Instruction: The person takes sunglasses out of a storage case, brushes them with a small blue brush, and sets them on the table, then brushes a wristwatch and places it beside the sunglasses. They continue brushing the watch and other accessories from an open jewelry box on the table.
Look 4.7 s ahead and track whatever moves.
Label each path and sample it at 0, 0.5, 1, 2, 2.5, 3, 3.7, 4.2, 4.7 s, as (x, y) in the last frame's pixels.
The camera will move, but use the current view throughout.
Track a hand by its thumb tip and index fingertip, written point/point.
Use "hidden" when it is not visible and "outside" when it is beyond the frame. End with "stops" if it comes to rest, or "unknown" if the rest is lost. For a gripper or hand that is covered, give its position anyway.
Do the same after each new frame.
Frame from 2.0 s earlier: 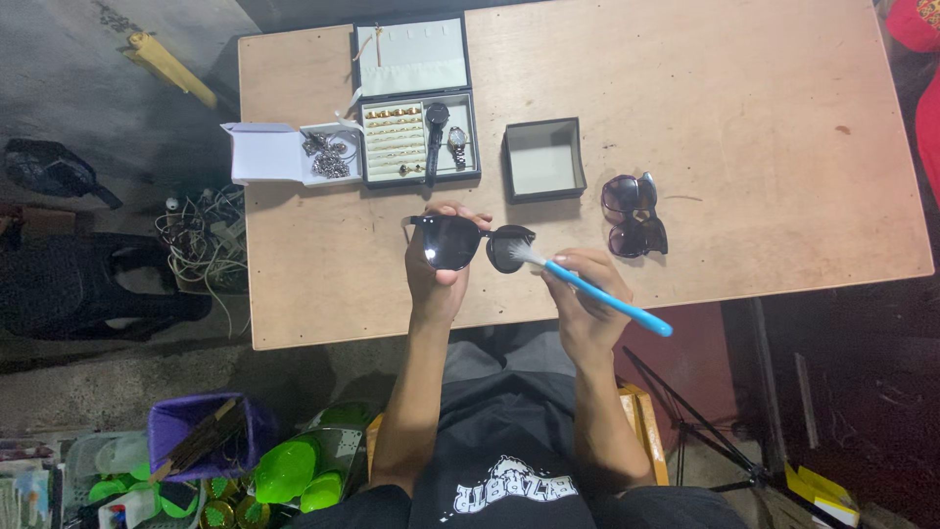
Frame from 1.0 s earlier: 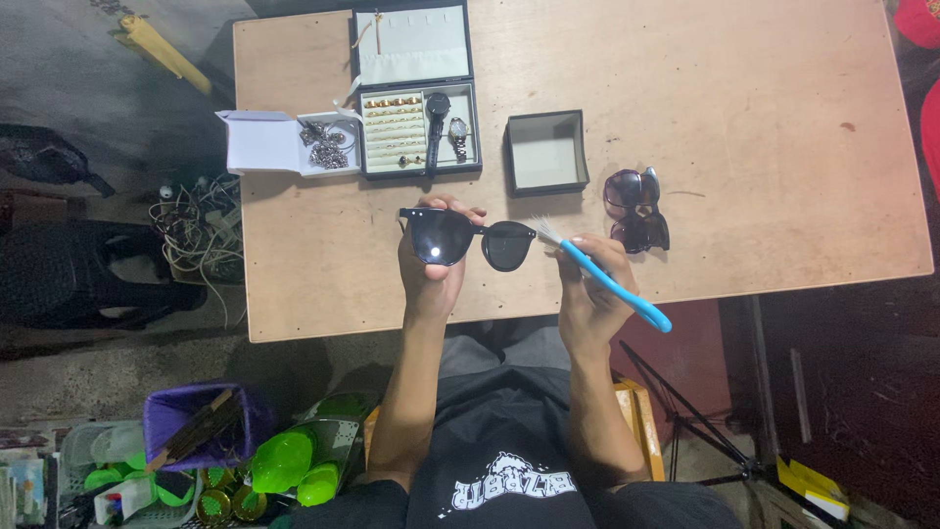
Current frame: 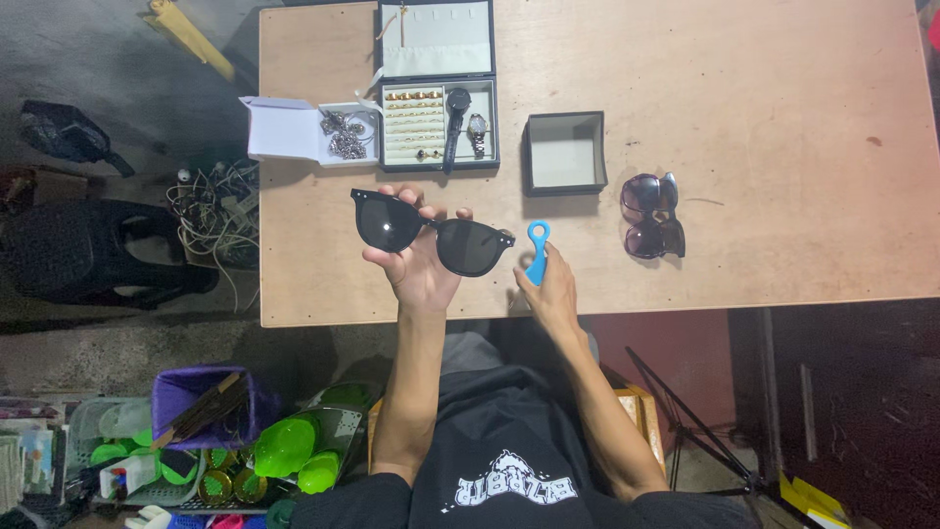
black sunglasses: (432, 232) (438, 233) (467, 217) (498, 218) (494, 222) (497, 222) (502, 221) (531, 228) (742, 202)
left hand: (368, 260)/(386, 193) (376, 260)/(395, 194) (405, 245)/(428, 178) (463, 212)/(460, 191) (458, 209)/(454, 189) (466, 213)/(470, 183) (473, 210)/(453, 175) (502, 216)/(488, 177) (529, 252)/(532, 227)
right hand: (521, 271)/(542, 242) (514, 271)/(524, 240) (508, 263)/(524, 240) (550, 265)/(546, 254) (547, 268)/(544, 254) (543, 264)/(539, 235) (536, 261)/(538, 231) (554, 269)/(550, 247) (742, 248)/(749, 236)

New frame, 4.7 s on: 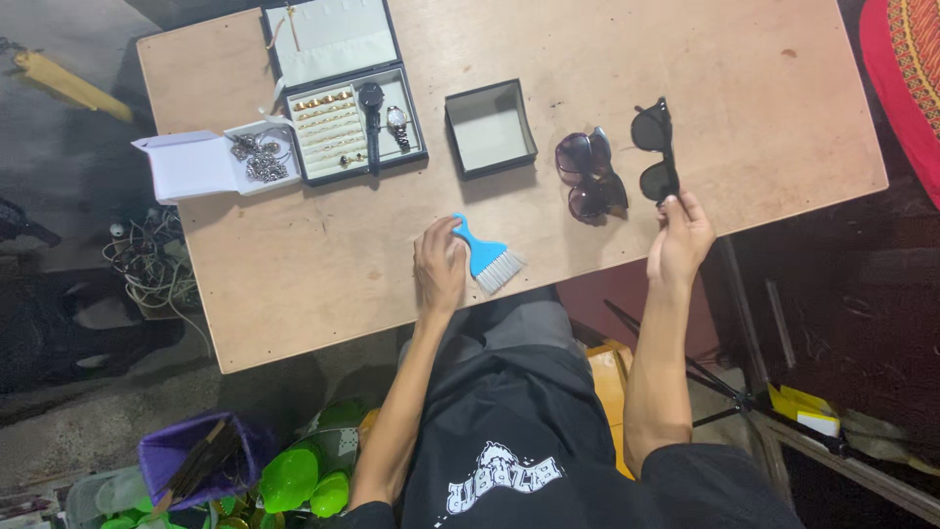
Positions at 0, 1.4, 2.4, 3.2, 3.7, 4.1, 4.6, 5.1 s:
black sunglasses: (658, 153) (624, 169) stops
small blue brush: (486, 256) (486, 256) (473, 250) (474, 253) (476, 245) (483, 240) (470, 242) (499, 244)
black wristwatch: (372, 107) (372, 107) (369, 101) (364, 89) (392, 154) (402, 203) (426, 236) (384, 221)
left hand: (461, 248)/(457, 222) (466, 253)/(462, 225) (376, 124)/(353, 111) (361, 104)/(353, 109) (375, 187)/(387, 181) (395, 241)/(384, 225) (419, 278)/(399, 233) (386, 254)/(361, 207)
right hand: (667, 198)/(672, 184) (580, 236)/(574, 221) (459, 267)/(470, 237) (460, 266)/(471, 239) (459, 258)/(469, 241) (439, 241)/(434, 210) (433, 249)/(430, 229) (508, 223)/(465, 235)

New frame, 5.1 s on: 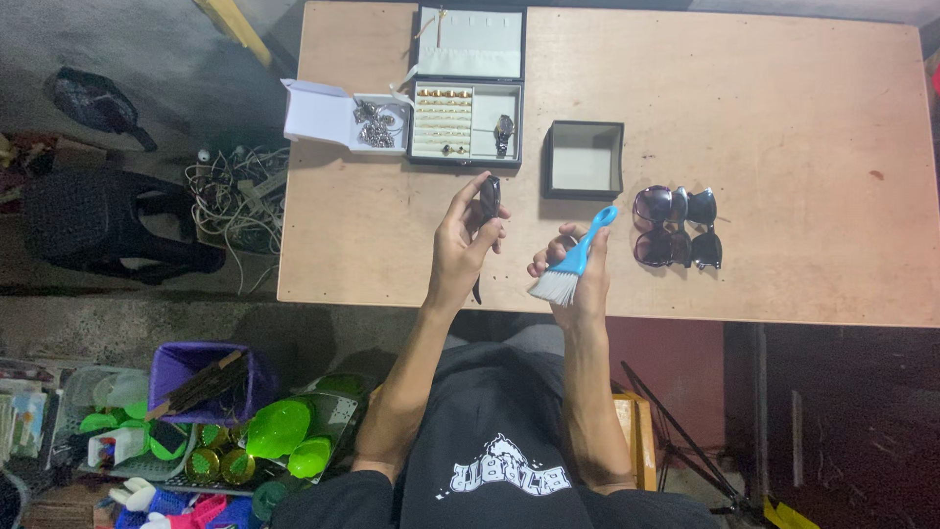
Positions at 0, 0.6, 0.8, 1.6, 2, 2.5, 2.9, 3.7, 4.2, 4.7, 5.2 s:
small blue brush: (571, 260) (613, 253) (583, 271) (571, 289) (571, 289) (566, 268) (572, 263) (563, 260) (571, 280) (551, 276) (583, 255)
black wristwatch: (489, 201) (506, 215) (517, 222) (512, 233) (503, 226) (524, 240) (533, 242) (512, 236) stops
left hand: (498, 222)/(490, 176) (517, 232)/(505, 186) (525, 242)/(514, 194) (518, 248)/(509, 201) (512, 242)/(502, 200) (524, 262)/(523, 213) (534, 265)/(527, 217) (518, 253)/(501, 216) (517, 252)/(505, 216) stops
right hand: (608, 231)/(563, 231) (595, 259)/(611, 234) (569, 270)/(590, 242) (559, 292)/(574, 266) (559, 290)/(571, 267) (552, 273)/(568, 247) (561, 262)/(573, 237) (561, 257)/(560, 237) (556, 274)/(564, 254) (539, 270)/(544, 250) (562, 252)/(569, 229)

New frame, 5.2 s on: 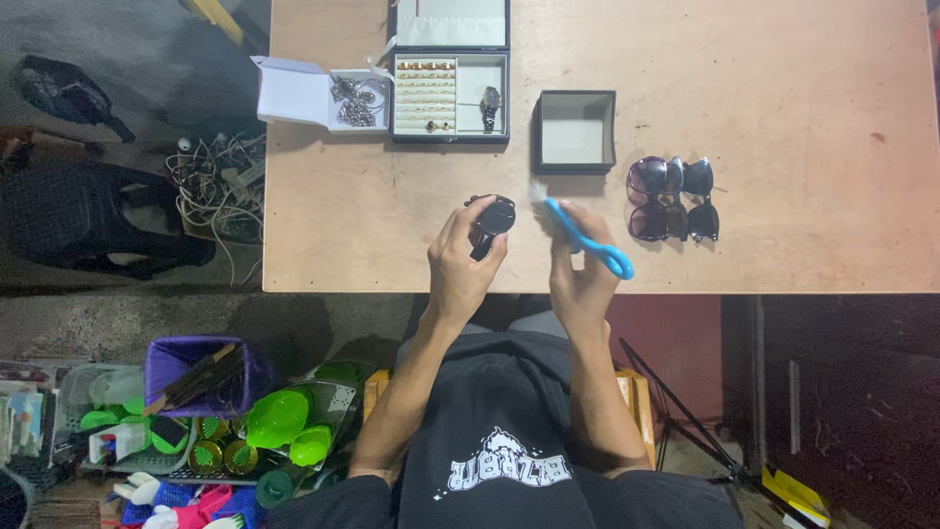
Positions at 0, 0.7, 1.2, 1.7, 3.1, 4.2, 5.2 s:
small blue brush: (579, 235) (558, 246) (592, 230) (597, 258) (584, 262) (479, 223) (481, 224)
black wristwatch: (495, 217) (499, 217) (501, 219) (496, 220) (462, 215) (438, 200) (527, 212)
left hand: (502, 236)/(491, 199) (505, 236)/(497, 199) (505, 236)/(496, 201) (506, 236)/(497, 193) (483, 217)/(446, 198) (452, 205)/(430, 177) (540, 217)/(524, 192)
right hand: (556, 233)/(563, 209) (549, 242)/(553, 220) (573, 228)/(583, 206) (571, 254)/(580, 234) (552, 254)/(562, 229) (472, 242)/(487, 207) (530, 253)/(553, 219)

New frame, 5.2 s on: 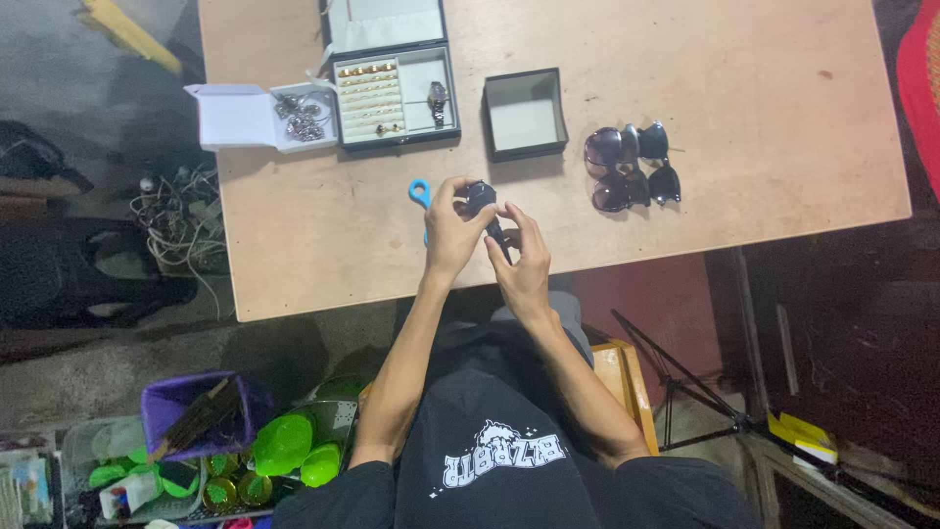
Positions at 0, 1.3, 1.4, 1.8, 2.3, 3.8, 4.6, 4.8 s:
small blue brush: (426, 213) (426, 213) (426, 213) (426, 213) (432, 211) (535, 211) (545, 242) (548, 260)
black wristwatch: (483, 201) (571, 181) (574, 181) (566, 190) stops
silver metal wristwatch: (438, 98) (438, 98) (438, 98) (438, 98) (438, 98) (449, 173) (463, 255) (462, 254)
left hand: (494, 206)/(475, 182) (555, 192)/(558, 172) (547, 191)/(552, 175) (520, 155)/(529, 138) (507, 119)/(494, 96) (453, 187)/(448, 168) (468, 270)/(451, 260) (467, 270)/(453, 256)
right hand: (489, 243)/(506, 206) (568, 199)/(583, 184) (567, 199)/(586, 183) (516, 229)/(521, 212) (436, 258)/(443, 224) (529, 210)/(535, 193) (495, 239)/(510, 225) (493, 256)/(503, 243)

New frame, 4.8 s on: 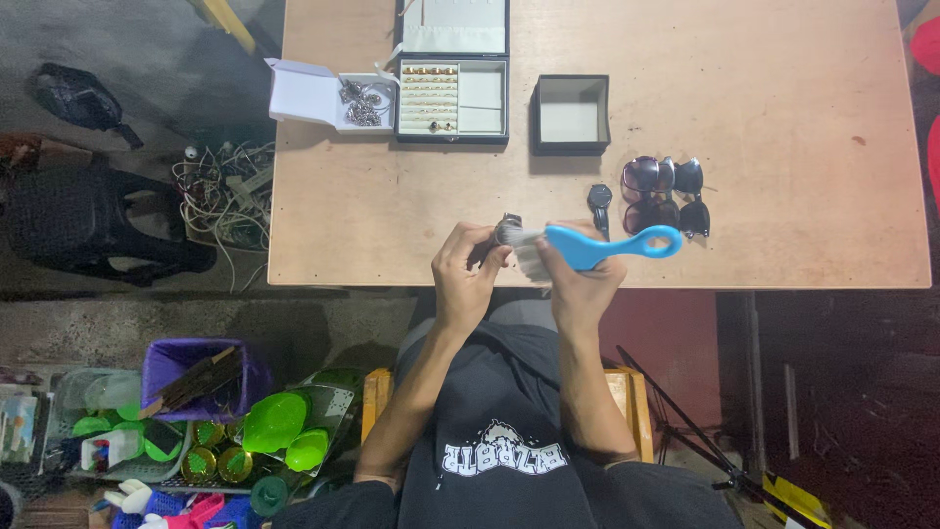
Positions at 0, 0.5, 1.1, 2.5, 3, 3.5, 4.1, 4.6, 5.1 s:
small blue brush: (590, 247) (593, 242) (605, 247) (605, 239) (593, 242) (587, 236) (612, 245) (616, 254) (567, 253)
silver metal wristwatch: (508, 232) (519, 237) (515, 235) (513, 223) (509, 216) (529, 231) (525, 220) (521, 218) (512, 205)
left hand: (513, 246)/(500, 232) (522, 252)/(513, 240) (520, 250)/(508, 240) (516, 241)/(503, 233) (518, 234)/(508, 227) (533, 243)/(522, 232) (528, 235)/(514, 229) (515, 234)/(517, 234) (511, 221)/(511, 225)
right hand: (539, 235)/(550, 224) (551, 226)/(562, 215) (552, 234)/(566, 217) (565, 220)/(577, 205) (548, 237)/(561, 221) (547, 237)/(551, 217) (568, 235)/(586, 221) (573, 234)/(590, 228) (526, 254)/(536, 238)

